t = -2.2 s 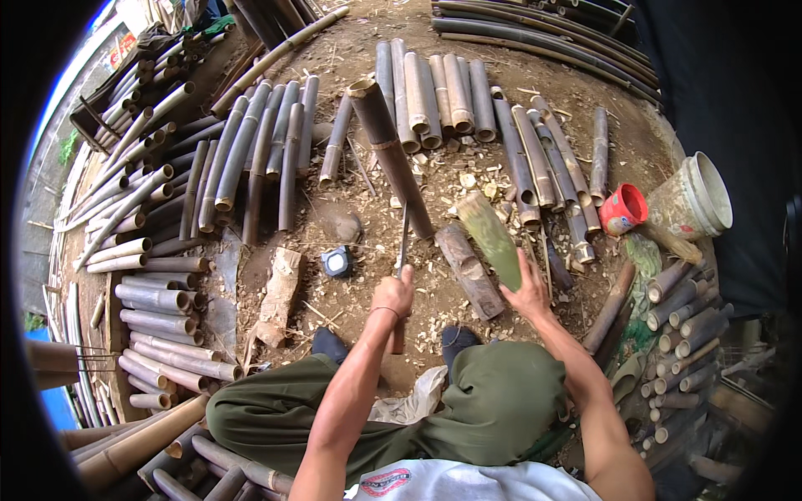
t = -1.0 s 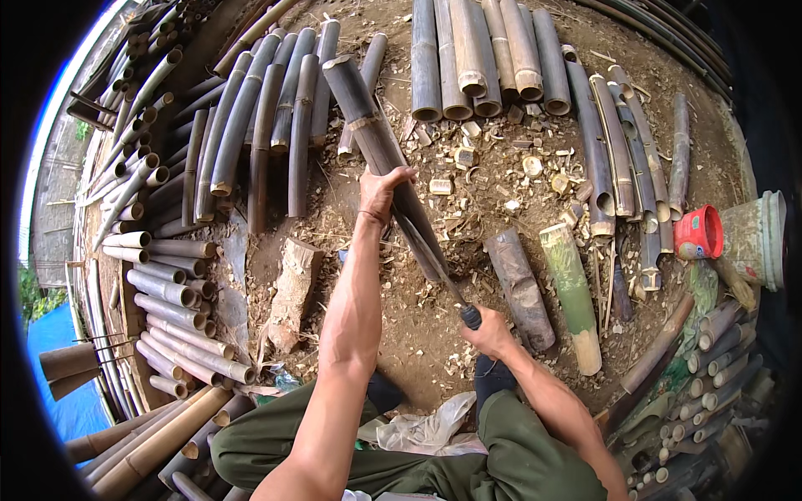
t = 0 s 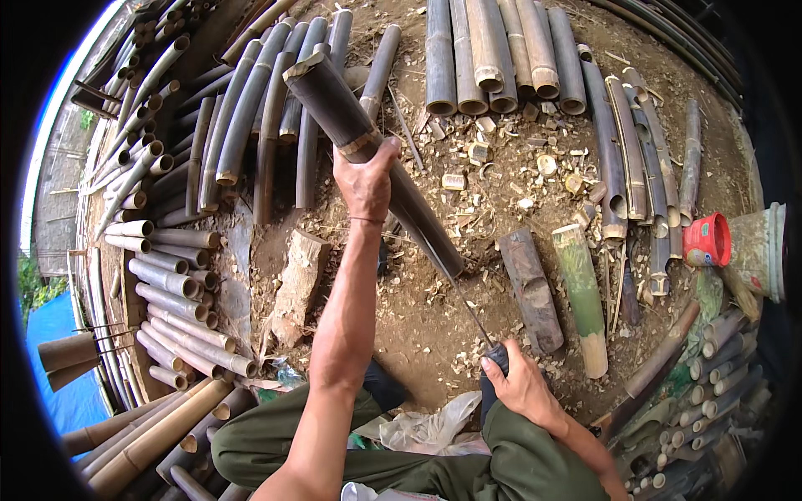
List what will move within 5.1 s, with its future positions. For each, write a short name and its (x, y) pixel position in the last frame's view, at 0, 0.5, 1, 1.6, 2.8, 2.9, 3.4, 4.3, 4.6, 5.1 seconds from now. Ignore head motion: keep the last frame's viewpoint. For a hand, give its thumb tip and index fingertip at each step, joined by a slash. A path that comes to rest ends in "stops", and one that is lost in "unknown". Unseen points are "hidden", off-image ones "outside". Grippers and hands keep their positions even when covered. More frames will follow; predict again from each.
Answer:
dark brown bamboo tube: (382, 175) (396, 183) (382, 179) (391, 186) (391, 241) (379, 235) (411, 199) (456, 310) stops
machete: (471, 313) (481, 325) (460, 320) (463, 321) (471, 322) (470, 318) (495, 340) (526, 368) (501, 362) (516, 347)
left hand: (394, 141)/(370, 134) (422, 165)/(398, 150) (401, 146)/(374, 133) (423, 181)/(408, 162) (439, 254)/(414, 199) (421, 238)/(395, 194) (459, 212)/(403, 164) (426, 336)/(419, 312) (423, 332)/(415, 316) (425, 331)/(416, 319)
right hand: (485, 360)/(502, 351) (492, 371)/(507, 364) (465, 358)/(479, 351) (480, 370)/(499, 369) (495, 357)/(513, 342) (487, 358)/(505, 346) (502, 368)/(512, 351) (543, 410)/(558, 395) (525, 395)/(537, 379) (522, 384)/(540, 375)

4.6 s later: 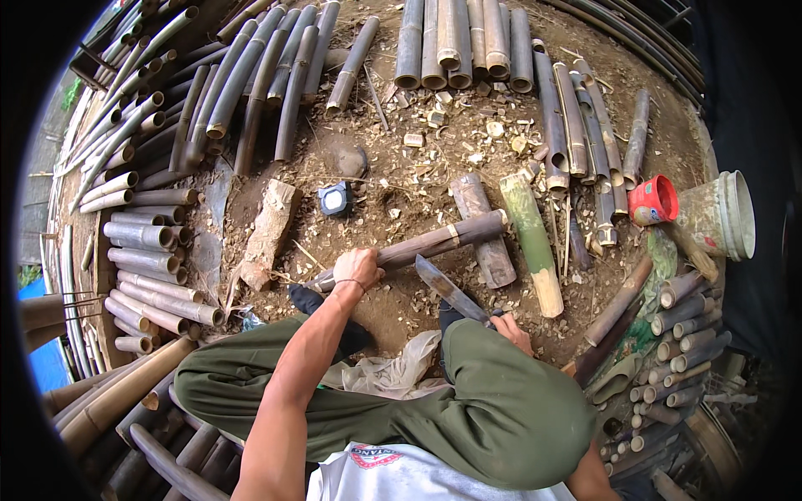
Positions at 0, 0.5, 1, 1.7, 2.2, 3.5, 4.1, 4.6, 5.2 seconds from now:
dark brown bamboo tube: (411, 250) (416, 248) (412, 251) (434, 235) (417, 251) stops
machete: (457, 297) (470, 285) (492, 273) (579, 316) (586, 316) stops
green bamboo mallet: (533, 243) (533, 243) (533, 243) (533, 243) (533, 243) (604, 309) (509, 253) (588, 210) (604, 156)
blue-handled chisel: hidden hidden hidden (506, 343) (525, 329) (491, 262) (452, 267) (430, 186) (473, 212)
thin bamboo strip: hidden hidden (400, 236) (376, 195) stops
left hand: (383, 273)/(375, 259) (385, 271)/(376, 261) (390, 248)/(373, 244) (384, 272)/(383, 240) (515, 326)/(547, 310) (505, 276)/(507, 260) (472, 260)/(461, 258) (450, 182)/(435, 166) (493, 201)/(483, 202)
right hand: (484, 335)/(495, 319) (480, 326)/(497, 319) (486, 323)/(495, 323) (550, 349)/(567, 344) (550, 352)/(546, 339) (521, 366)/(563, 320) (496, 313)/(514, 286) (557, 271)/(569, 234) (562, 272)/(581, 208)

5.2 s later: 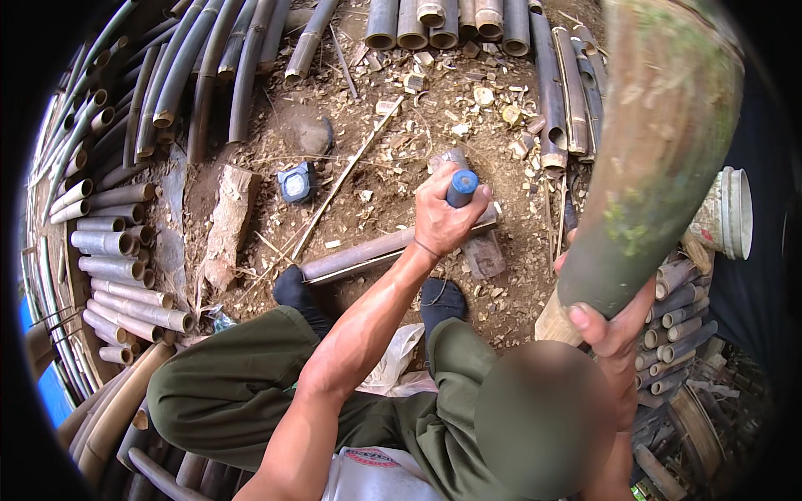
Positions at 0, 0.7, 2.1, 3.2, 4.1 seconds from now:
dark brown bamboo tube: (395, 245) (395, 245) (395, 245) (430, 330) (439, 313)
green bamboo mallet: (645, 169) (573, 210) hidden (528, 258) (528, 258)
blue-handled chisel: (457, 197) (458, 208) (540, 262) (505, 369) (494, 407)
left hand: (484, 189)/(471, 190) (483, 215)/(469, 213) (548, 305)/(577, 297) (412, 299)/(452, 320) (426, 311)/(452, 320)
right hand: (571, 304)/(600, 221) (550, 284)/(577, 207) (549, 270)/(543, 252) (503, 439)/(516, 408) (492, 445)/(498, 423)

